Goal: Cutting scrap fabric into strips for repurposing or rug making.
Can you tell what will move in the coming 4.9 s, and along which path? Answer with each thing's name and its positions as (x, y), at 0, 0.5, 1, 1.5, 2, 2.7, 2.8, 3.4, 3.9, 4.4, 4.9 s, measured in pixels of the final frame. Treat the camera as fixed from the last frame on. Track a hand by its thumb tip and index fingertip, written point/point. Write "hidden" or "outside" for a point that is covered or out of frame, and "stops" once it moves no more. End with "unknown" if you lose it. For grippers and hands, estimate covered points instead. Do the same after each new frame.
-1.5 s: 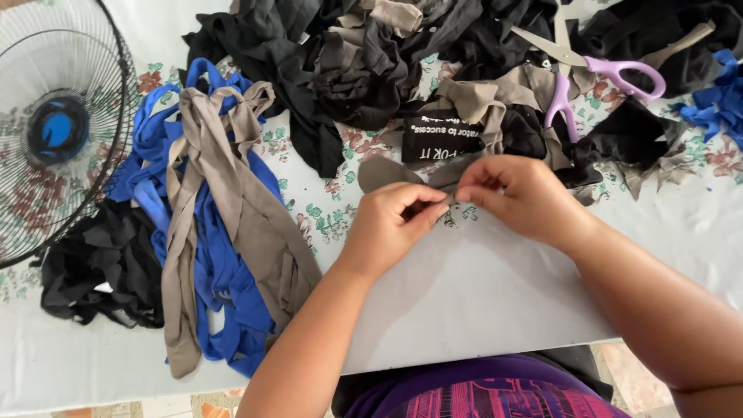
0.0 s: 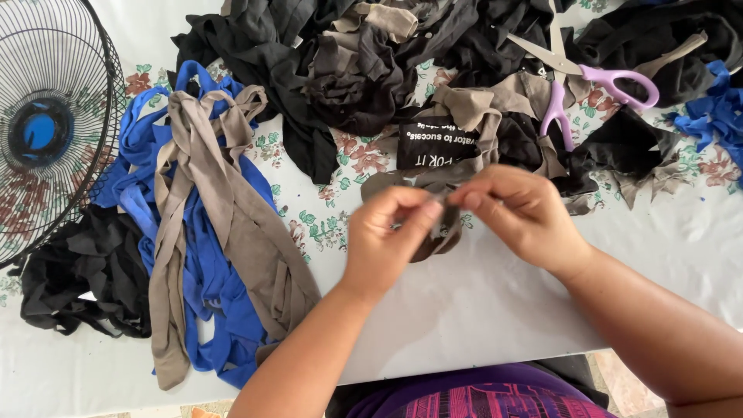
gray fabric strip: (435, 209) (368, 216) (391, 192) (422, 198) (418, 200) (437, 213) (415, 212) (428, 211) (426, 214) (459, 206) (452, 213)
gray fabric strip: (482, 107) (482, 107) (455, 132) (463, 124) (461, 122) (456, 126) stops
left hand: (437, 216)/(438, 211) (184, 194)/(192, 191) (419, 198)/(433, 183) (449, 215)/(451, 207) (454, 218)/(460, 216) (463, 220)/(438, 186) (475, 218)/(451, 176) (478, 224)/(445, 164) (461, 237)/(454, 235) (450, 220)/(441, 218) (477, 223)/(449, 176)
right hand: (469, 202)/(459, 201) (473, 175)/(472, 167) (485, 196)/(471, 189) (462, 200)/(466, 178) (469, 184)/(481, 177) (472, 194)/(472, 191) (463, 220)/(460, 214) (488, 186)/(492, 185) (548, 138)/(550, 150) (519, 182)/(501, 168) (482, 210)/(476, 196)

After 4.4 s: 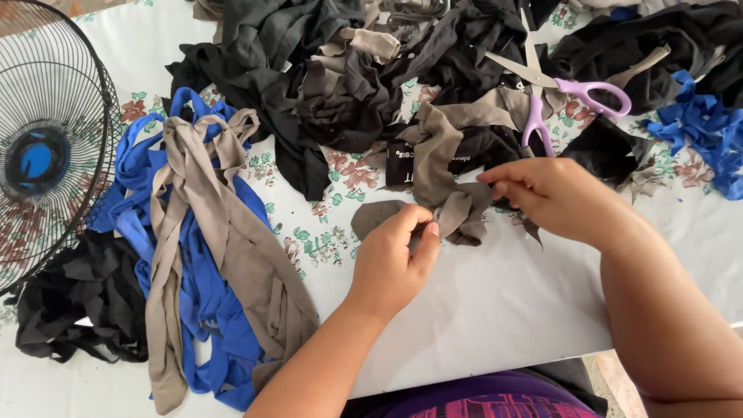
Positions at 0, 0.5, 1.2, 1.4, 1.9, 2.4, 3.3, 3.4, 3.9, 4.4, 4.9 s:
gray fabric strip: (447, 215) (438, 221) (458, 216) (464, 221) (444, 229) (439, 229) (443, 220) (445, 221) (512, 161) (471, 131) (465, 190)
gray fabric strip: (435, 145) (434, 142) (433, 149) (432, 148) (432, 149) (433, 145) (435, 142) (435, 143) (436, 137) (477, 146) (477, 146)
left hand: (438, 228)/(430, 227) (462, 230)/(432, 186) (451, 238)/(450, 230) (458, 248)/(453, 238) (445, 224)/(441, 212) (438, 221)/(435, 203) (422, 205)/(423, 207) (425, 208)/(426, 211) (434, 237)/(429, 205) (319, 168)/(322, 161) (413, 217)/(411, 205)
right hand: (504, 190)/(486, 177) (467, 217)/(461, 204) (493, 193)/(488, 192) (503, 177)/(495, 170) (462, 219)/(469, 202) (447, 223)/(457, 207) (478, 192)/(476, 192) (477, 185)/(468, 186) (618, 85)/(610, 96) (694, 81)/(688, 106) (491, 201)/(487, 194)

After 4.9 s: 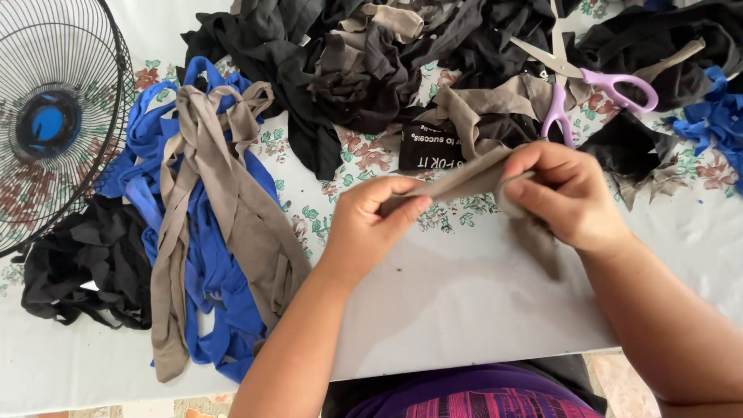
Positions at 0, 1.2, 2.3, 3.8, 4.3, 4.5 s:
gray fabric strip: (482, 180) (481, 250) (475, 239) (464, 243) stops
gray fabric strip: (470, 110) (474, 126) (473, 119) (470, 126) stops
left hand: (427, 204)/(426, 193) (452, 218)/(416, 154) (440, 201)/(438, 190) (445, 204)/(438, 200) (445, 216)/(442, 210) (452, 219)/(451, 214)
right hand: (508, 192)/(505, 185) (475, 216)/(471, 208) (472, 194)/(472, 190) (466, 214)/(484, 207) (472, 221)/(459, 205) (469, 218)/(468, 211)

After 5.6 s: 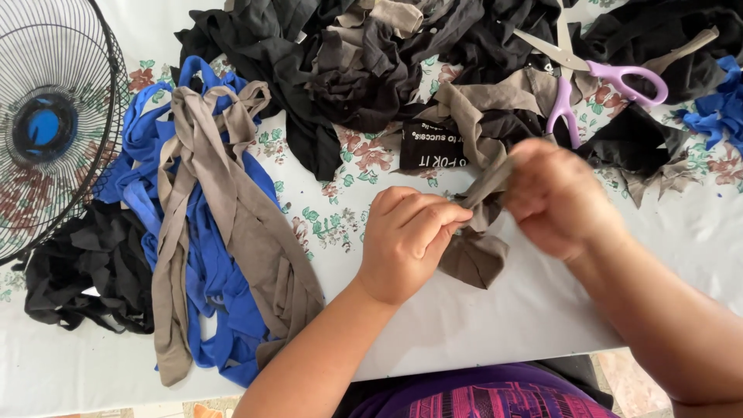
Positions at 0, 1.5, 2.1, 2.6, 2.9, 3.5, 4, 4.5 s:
gray fabric strip: (476, 232) (469, 209) (496, 156) (474, 187) (467, 195) (477, 181) (479, 199) (485, 193)
left hand: (457, 220)/(463, 215) (449, 212)/(453, 199) (443, 207)/(448, 201) (445, 210)/(469, 192) (444, 218)/(455, 208) (447, 227)/(464, 216) (457, 213)/(457, 183) (457, 212)/(449, 211)
right hand: (524, 163)/(523, 163) (487, 194)/(469, 182) (556, 115)/(547, 95) (473, 200)/(466, 188) (473, 196)/(463, 190) (501, 179)/(487, 149) (491, 183)/(489, 182) (510, 158)/(503, 161)

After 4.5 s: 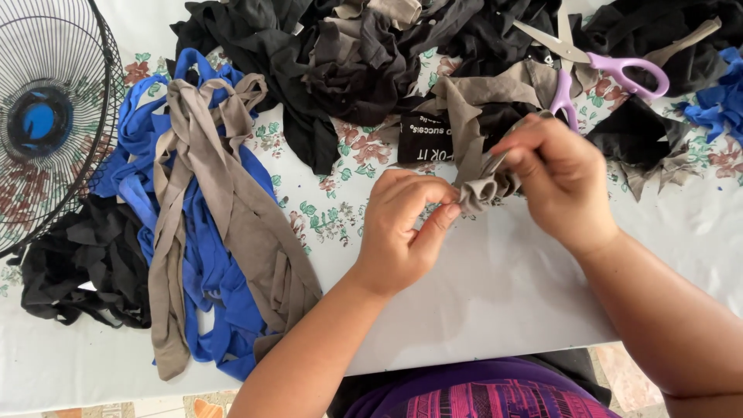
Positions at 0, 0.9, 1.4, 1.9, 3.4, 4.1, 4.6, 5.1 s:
gray fabric strip: (485, 188) (459, 179) (461, 148) (479, 174) (312, 170) (323, 188) (383, 193) (331, 187)
gray fabric strip: (467, 107) (500, 96) (507, 90) (504, 98) hidden hidden hidden hidden
black fabric with white lettering: (427, 138) (427, 138) (427, 138) (427, 138) (481, 227) (448, 204) stops
left hand: (457, 207)/(449, 206) (435, 193)/(430, 181) (416, 176)/(406, 136) (479, 223)/(474, 253) (224, 154)/(179, 126) (126, 172)/(51, 178) (392, 180)/(364, 109) (344, 178)/(310, 106)
right hand: (511, 153)/(504, 156) (501, 167)/(483, 154) (533, 134)/(508, 118) (505, 156)/(534, 142) (462, 202)/(450, 169) (519, 147)/(527, 105) (474, 156)/(468, 137) (424, 245)/(435, 207)

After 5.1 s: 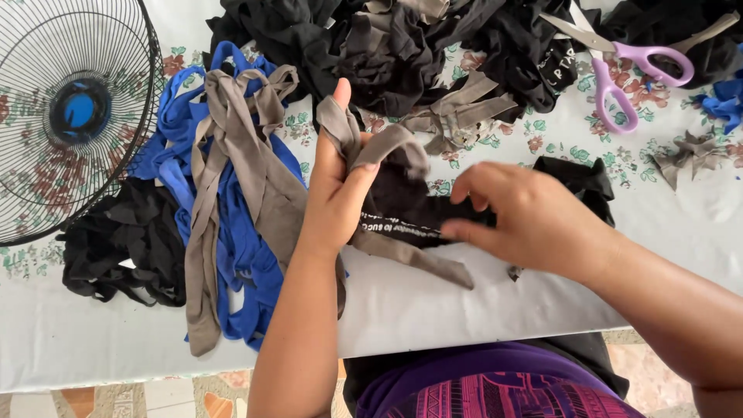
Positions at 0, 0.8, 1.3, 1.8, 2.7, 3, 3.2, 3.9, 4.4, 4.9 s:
gray fabric strip: (383, 157) (274, 188) (325, 173) (278, 181) stops
black fabric with white lettering: (435, 211) (499, 158) (471, 152) (636, 129) (652, 128) stops
small gray fabric scraps: (459, 114) (459, 114) (459, 114) (459, 114) (491, 160) (487, 144) (498, 153) (486, 147) (500, 158) (494, 174)
left hand: (375, 163)/(346, 94) (187, 153)/(124, 133) (405, 221)/(393, 163) (249, 195)/(217, 165) (415, 170)/(423, 148) (425, 175)/(433, 139) (423, 173)/(428, 138) (427, 173)/(426, 133) (427, 174)/(425, 133) (432, 179)/(445, 151)
right hand: (451, 228)/(461, 192) (605, 147)/(592, 133) (447, 214)/(423, 174) (657, 149)/(653, 129) (546, 169)/(525, 160) (470, 151)/(462, 137) (519, 132)/(515, 125) (460, 151)/(454, 134) (494, 182)/(489, 148) (484, 203)/(489, 169)

